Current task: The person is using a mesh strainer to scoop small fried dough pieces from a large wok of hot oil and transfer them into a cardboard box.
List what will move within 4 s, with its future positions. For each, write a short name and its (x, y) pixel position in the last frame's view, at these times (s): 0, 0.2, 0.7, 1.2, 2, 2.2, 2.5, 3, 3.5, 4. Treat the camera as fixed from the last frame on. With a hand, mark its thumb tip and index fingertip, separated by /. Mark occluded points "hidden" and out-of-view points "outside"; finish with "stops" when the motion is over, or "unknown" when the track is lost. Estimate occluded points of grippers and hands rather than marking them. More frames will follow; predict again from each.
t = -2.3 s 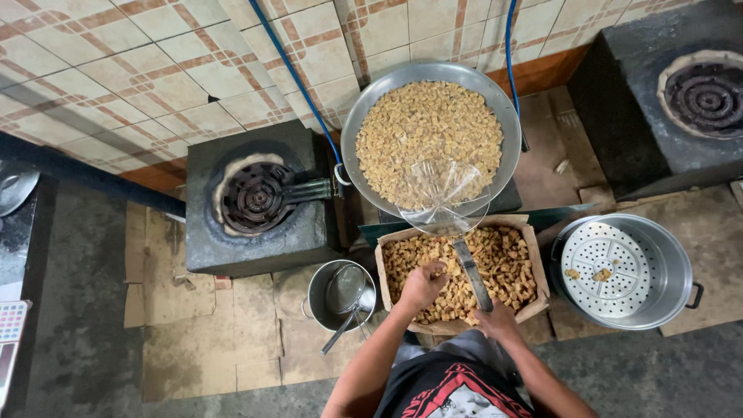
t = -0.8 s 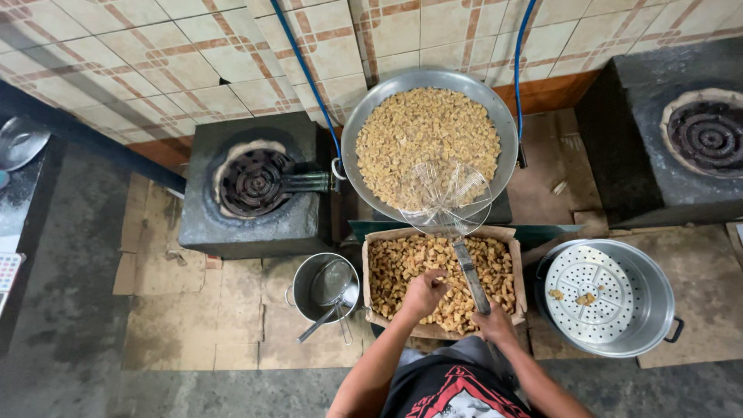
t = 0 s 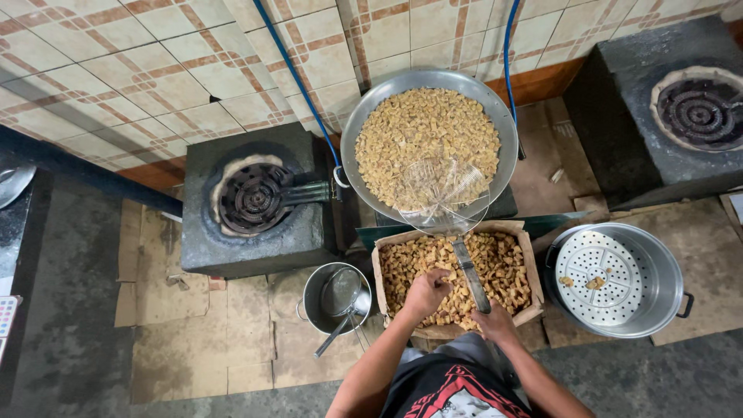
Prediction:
long-handled wire mesh strainer: (445, 207) (443, 214) (458, 208) (465, 205) (452, 206) (454, 204) (452, 206) (454, 208) (459, 211) (462, 212)
left hand: (450, 287)/(447, 273) (452, 285)/(449, 271) (471, 280)/(465, 270) (481, 285)/(475, 274) (470, 293)/(467, 281) (469, 291)/(467, 280) (470, 289)/(466, 277) (465, 282)/(461, 272) stops
right hand: (471, 311)/(482, 311) (474, 311)/(484, 310) (500, 308)/(506, 302) (505, 309)/(514, 303) (482, 306)/(496, 298) (484, 308)/(500, 295) (486, 308)/(499, 298) (490, 307)/(501, 300) (491, 310)/(505, 302) (488, 312)/(499, 308)

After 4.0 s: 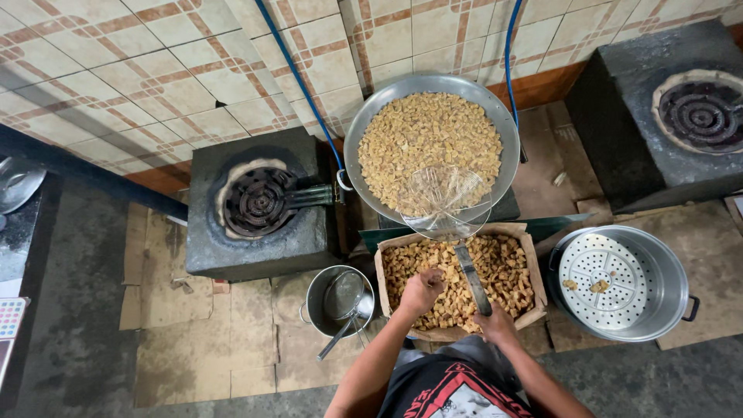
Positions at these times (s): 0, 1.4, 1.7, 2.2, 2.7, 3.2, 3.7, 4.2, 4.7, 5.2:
long-handled wire mesh strainer: (448, 214) (443, 211) (437, 213) (436, 212) (437, 212) (442, 210) (430, 209) (425, 214) (425, 209) (433, 214)
left hand: (443, 284)/(439, 273) (453, 285)/(449, 275) (441, 283)/(439, 271) (435, 285)/(432, 274) (448, 285)/(443, 277) (449, 281)/(446, 277) (430, 280)/(426, 273) (428, 280)/(424, 271) (431, 280)/(428, 271) (429, 287)/(427, 278)
right hand: (472, 314)/(483, 310) (477, 310)/(493, 299) (468, 313)/(482, 304) (460, 313)/(471, 309) (471, 308)/(481, 304) (483, 308)/(492, 302) (455, 304)/(464, 302) (455, 303)/(464, 301) (457, 307)/(465, 307) (468, 310)/(475, 308)

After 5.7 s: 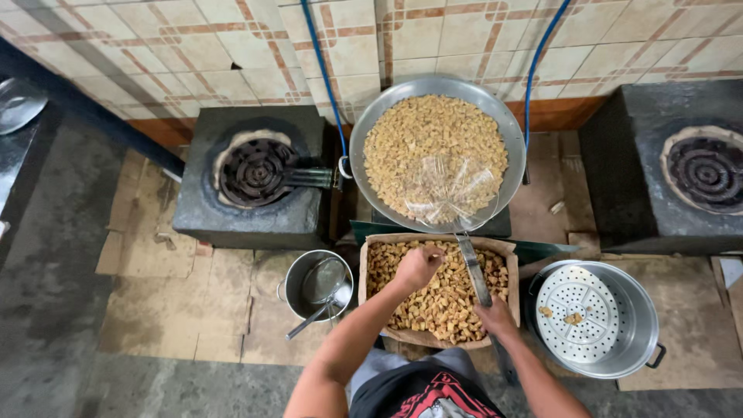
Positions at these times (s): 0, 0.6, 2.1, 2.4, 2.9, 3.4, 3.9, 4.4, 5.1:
long-handled wire mesh strainer: (454, 203) (453, 214) (452, 222) stops
left hand: (441, 260)/(440, 256) (430, 257)/(430, 258) (435, 281)/(432, 279) stops
right hand: (473, 304)/(479, 301) (468, 315)/(476, 314) (466, 323)/(476, 324) stops

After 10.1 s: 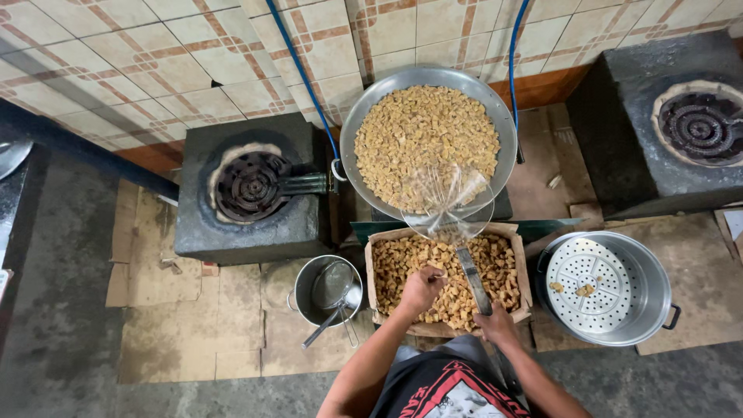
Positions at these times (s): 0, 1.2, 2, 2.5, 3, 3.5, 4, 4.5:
left hand: (445, 280)/(441, 273) (446, 283)/(442, 277) (440, 283)/(438, 277) (434, 276)/(430, 275) (436, 270)/(428, 271) (437, 274)/(430, 266) (419, 278)/(424, 277) (435, 283)/(433, 277)
right hand: (472, 314)/(486, 310) (472, 315)/(480, 310) (470, 312)/(488, 300) (471, 312)/(480, 310) (474, 311)/(485, 309) (465, 310)/(484, 303) (461, 316)/(470, 319) (466, 318)/(473, 318)

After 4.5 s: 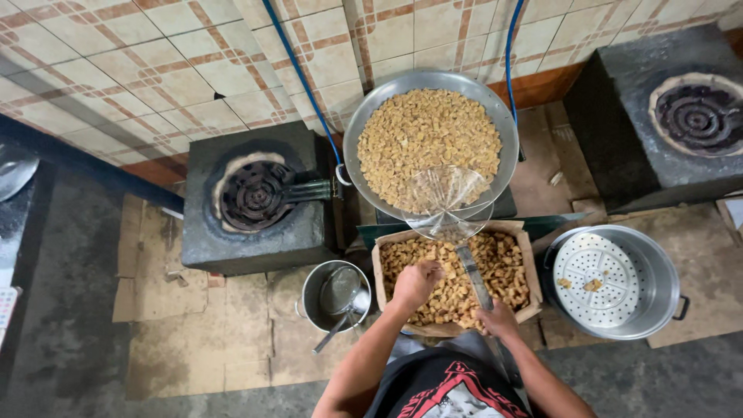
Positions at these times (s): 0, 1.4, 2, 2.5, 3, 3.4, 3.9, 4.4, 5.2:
long-handled wire mesh strainer: (449, 215) (447, 201) (445, 198) (447, 202) (445, 202) (446, 205) (447, 202) stops
left hand: (442, 274)/(439, 269) (428, 256)/(425, 251) (444, 254)/(441, 251) (451, 264)/(453, 256) (452, 268)/(453, 267) (445, 261)/(440, 251) (441, 258)/(450, 247) (450, 264)/(445, 258) (438, 254)/(431, 234)
right hand: (474, 310)/(481, 310) (464, 297)/(478, 296) (476, 296)/(486, 295) (488, 297)/(496, 295) (480, 295)/(491, 293) (475, 302)/(485, 301) stops

